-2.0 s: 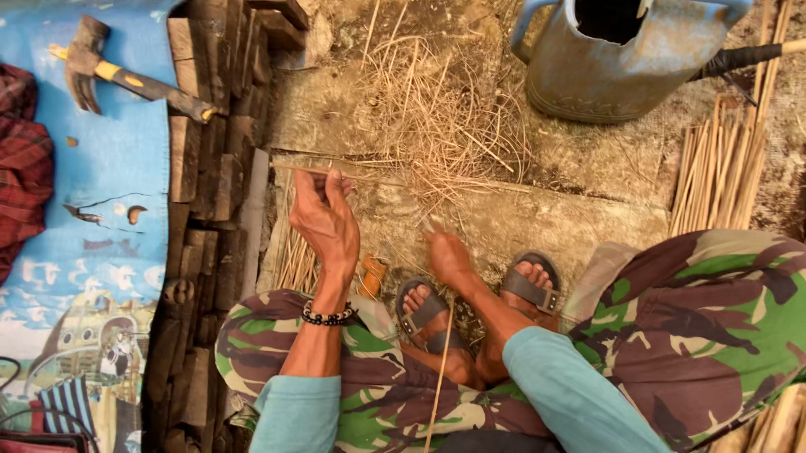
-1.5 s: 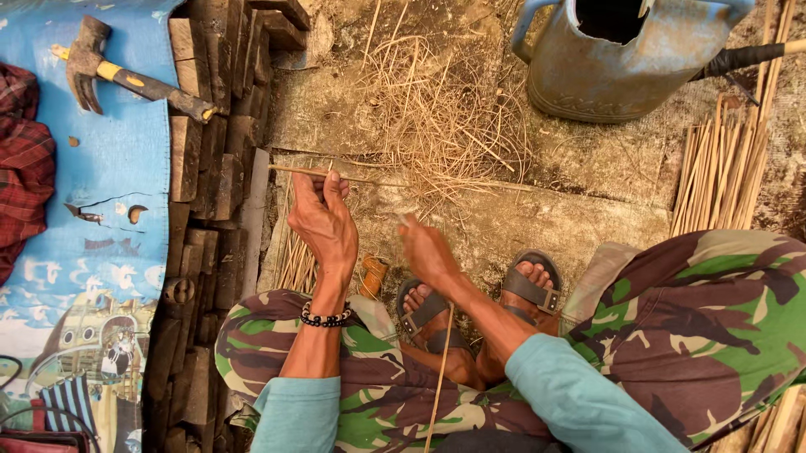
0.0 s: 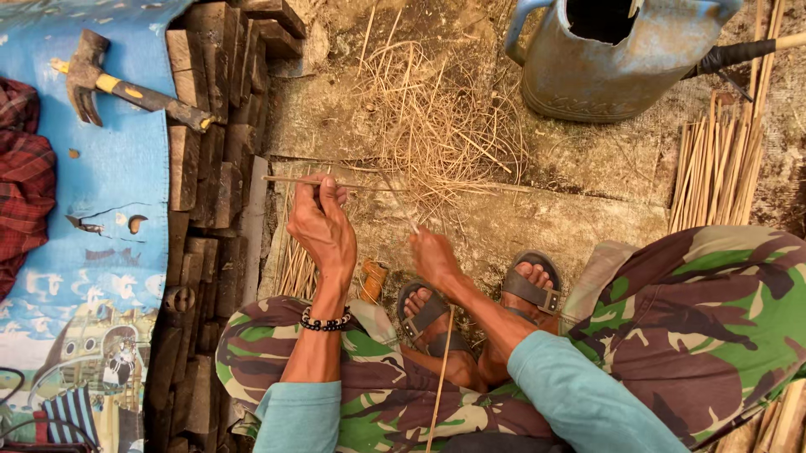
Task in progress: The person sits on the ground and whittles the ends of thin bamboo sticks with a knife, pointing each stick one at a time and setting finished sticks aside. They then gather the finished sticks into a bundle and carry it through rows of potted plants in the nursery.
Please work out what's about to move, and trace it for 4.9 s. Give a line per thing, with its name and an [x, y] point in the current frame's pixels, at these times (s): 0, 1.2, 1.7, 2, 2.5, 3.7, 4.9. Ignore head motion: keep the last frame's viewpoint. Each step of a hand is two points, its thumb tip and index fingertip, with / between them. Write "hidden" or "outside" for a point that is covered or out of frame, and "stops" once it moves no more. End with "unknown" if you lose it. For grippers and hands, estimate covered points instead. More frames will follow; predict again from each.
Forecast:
knife with wooden handle: [407, 215] [400, 219] [402, 218] [418, 220] [429, 221] [443, 143] [359, 204]
thin bamboo stick: [338, 184] [336, 186] [340, 183] [339, 180] [244, 167] [252, 209] [357, 324]
left hand: [327, 161]/[331, 163] [326, 159]/[330, 165] [327, 162]/[331, 168] [327, 164]/[330, 168] [230, 153]/[238, 157] [167, 233]/[184, 229] [381, 222]/[385, 242]
right hand: [405, 230]/[401, 228] [393, 227]/[392, 231] [414, 230]/[416, 232] [423, 230]/[427, 232] [426, 237]/[434, 243] [418, 162]/[413, 157] [398, 206]/[383, 185]

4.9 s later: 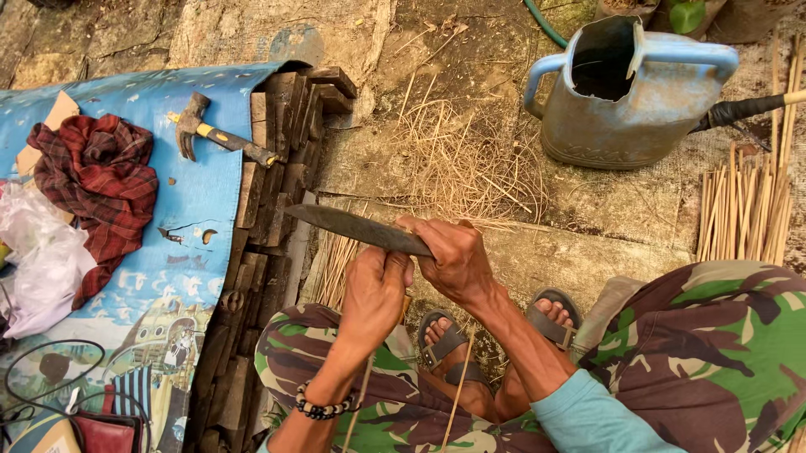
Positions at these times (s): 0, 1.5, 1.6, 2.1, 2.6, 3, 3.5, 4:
knife with wooden handle: [384, 235] [475, 198] [481, 196] [491, 190] [443, 217] [475, 219] [433, 218] [412, 253]
thin bamboo stick: [374, 340] [300, 214] hidden hidden hidden hidden hidden hidden
thin bamboo stick: [458, 391] [458, 391] [458, 391] [442, 413] [392, 325] [380, 239] [375, 208] [383, 218]
left hand: [401, 251]/[404, 269] [307, 186]/[316, 196] [322, 201]/[312, 199] [473, 361]/[468, 357] [430, 268]/[435, 270] [394, 255]/[396, 230] [360, 204]/[363, 202] [370, 213]/[374, 213]
right hand: [418, 239]/[405, 220] [469, 223]/[460, 214] [474, 221]/[464, 212] [483, 221]/[474, 211] [435, 235]/[431, 237] [447, 228]/[439, 229] [436, 240]/[431, 230] [424, 261]/[418, 276]

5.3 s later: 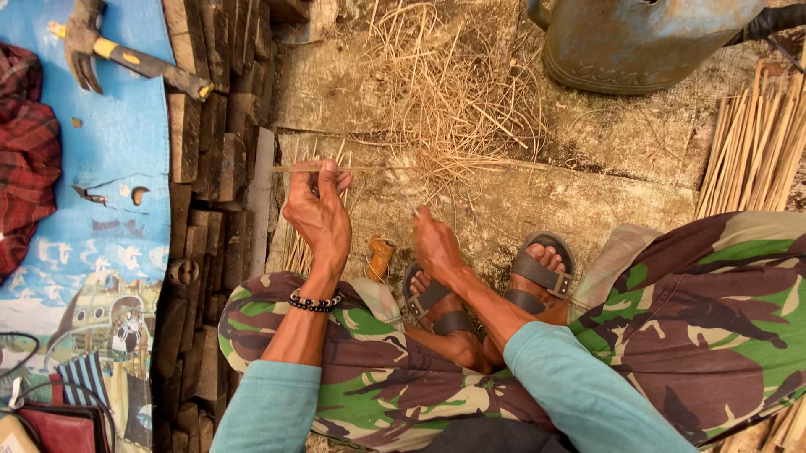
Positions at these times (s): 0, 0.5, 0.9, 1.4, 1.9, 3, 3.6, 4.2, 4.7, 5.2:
knife with wooden handle: [413, 201] [430, 194] [377, 204] [417, 201] [411, 195] [398, 203] [420, 199] [436, 202] [439, 198] [374, 199]
left hand: [329, 158]/[332, 159] [330, 148]/[334, 151] [335, 149]/[338, 155] [335, 151]/[338, 157] [337, 146]/[341, 154] [338, 147]/[340, 165] [337, 148]/[339, 155] [337, 142]/[341, 154] [327, 141]/[331, 143] [325, 148]/[330, 151]
right hand: [413, 213]/[411, 214] [428, 212]/[423, 214] [385, 214]/[382, 211] [420, 214]/[418, 208] [421, 201]/[415, 205] [401, 216]/[399, 220] [414, 211]/[416, 209] [436, 223]/[436, 219] [441, 227]/[442, 224] [381, 215]/[379, 206]

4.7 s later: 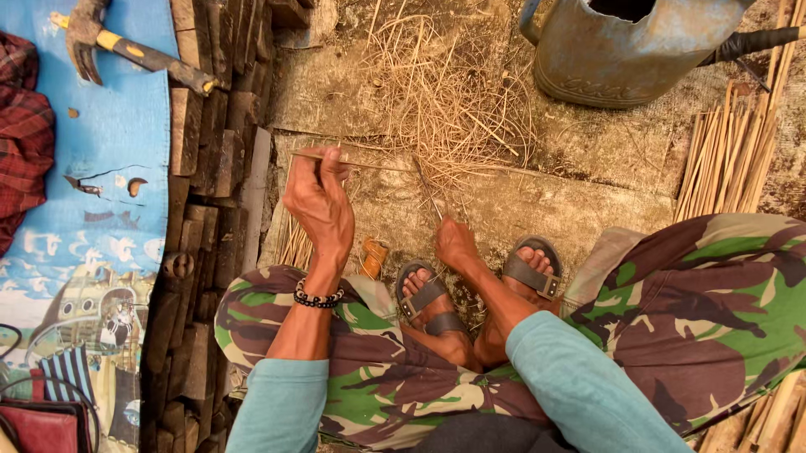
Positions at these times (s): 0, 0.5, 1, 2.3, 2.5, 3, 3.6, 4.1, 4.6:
knife with wooden handle: [433, 204] [372, 201] [413, 204] [415, 148] [403, 143] [430, 152] [562, 69] [435, 132] [394, 199]
thin bamboo stick: [356, 164] [354, 167] [350, 166] [295, 128] [298, 115] [244, 74] [425, 121] [360, 154] [339, 161]
left hand: [331, 141]/[334, 144] [329, 149]/[333, 152] [325, 145]/[330, 149] [274, 94]/[279, 111] [287, 81]/[293, 101] [231, 40]/[242, 59] [355, 141]/[355, 159] [341, 127]/[353, 129] [323, 145]/[329, 141]
right hand: [434, 231]/[436, 229] [378, 217]/[377, 209] [412, 216]/[414, 216] [400, 175]/[394, 171] [392, 181]/[393, 179] [412, 175]/[414, 175] [504, 97]/[501, 100] [434, 151]/[430, 126] [400, 208]/[397, 224]

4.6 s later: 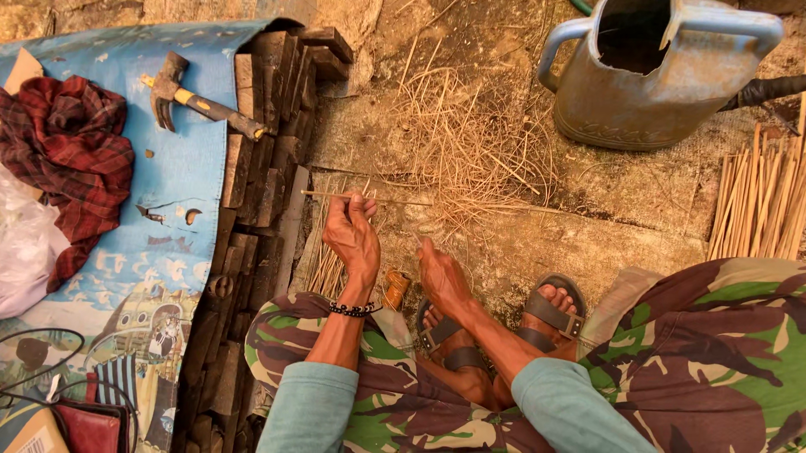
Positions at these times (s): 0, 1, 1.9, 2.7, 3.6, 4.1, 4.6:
knife with wooden handle: [418, 234] [416, 230] [416, 234] [445, 239] [448, 240] [441, 241] [453, 241]
right hand: [423, 243]/[420, 257] [428, 242]/[422, 232] [431, 246]/[428, 251] [448, 251]/[448, 258] [442, 251]/[440, 252] [444, 252]/[443, 255] [454, 264]/[455, 262]

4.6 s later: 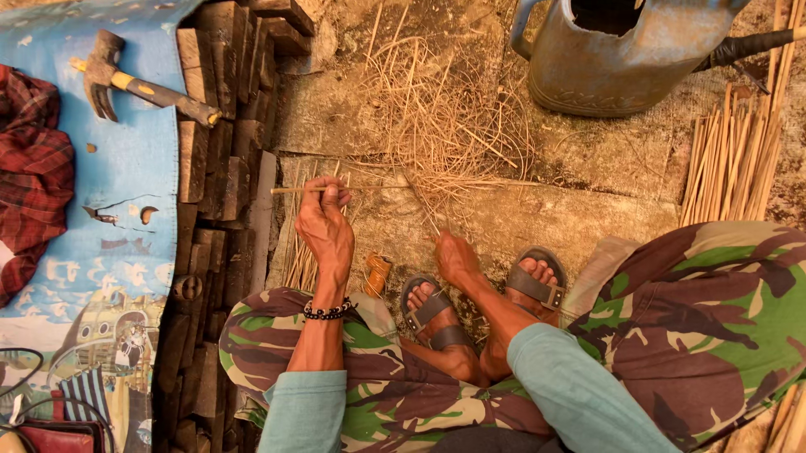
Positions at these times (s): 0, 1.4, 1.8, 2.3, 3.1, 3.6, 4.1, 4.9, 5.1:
knife with wooden handle: [429, 218] [426, 209] [407, 188] [364, 140] [488, 133] [387, 185] [460, 218] [517, 86] [528, 62]
thin bamboo stick: [340, 189] [280, 152] [179, 75] [316, 295] [336, 333] [348, 338] [216, 316] [308, 240] hidden
bundle of whittled bamboo sticks: [300, 258] [300, 258] [300, 258] [300, 258] [300, 258] [300, 258] [300, 258] [300, 258] [162, 233]
left hand: [329, 172]/[337, 169] [249, 140]/[266, 134] [176, 56]/[190, 45] [341, 160]/[357, 163] [346, 230]/[367, 249] [364, 238]/[378, 253] [222, 254]/[244, 258] [316, 202]/[326, 197] [329, 198]/[293, 172]
right hand: [432, 241]/[433, 239] [426, 228]/[431, 224] [401, 191]/[401, 204] [390, 165]/[376, 144] [462, 154]/[450, 144] [410, 172]/[398, 165] [466, 220]/[479, 220] [519, 95]/[531, 87] [533, 77]/[552, 72]

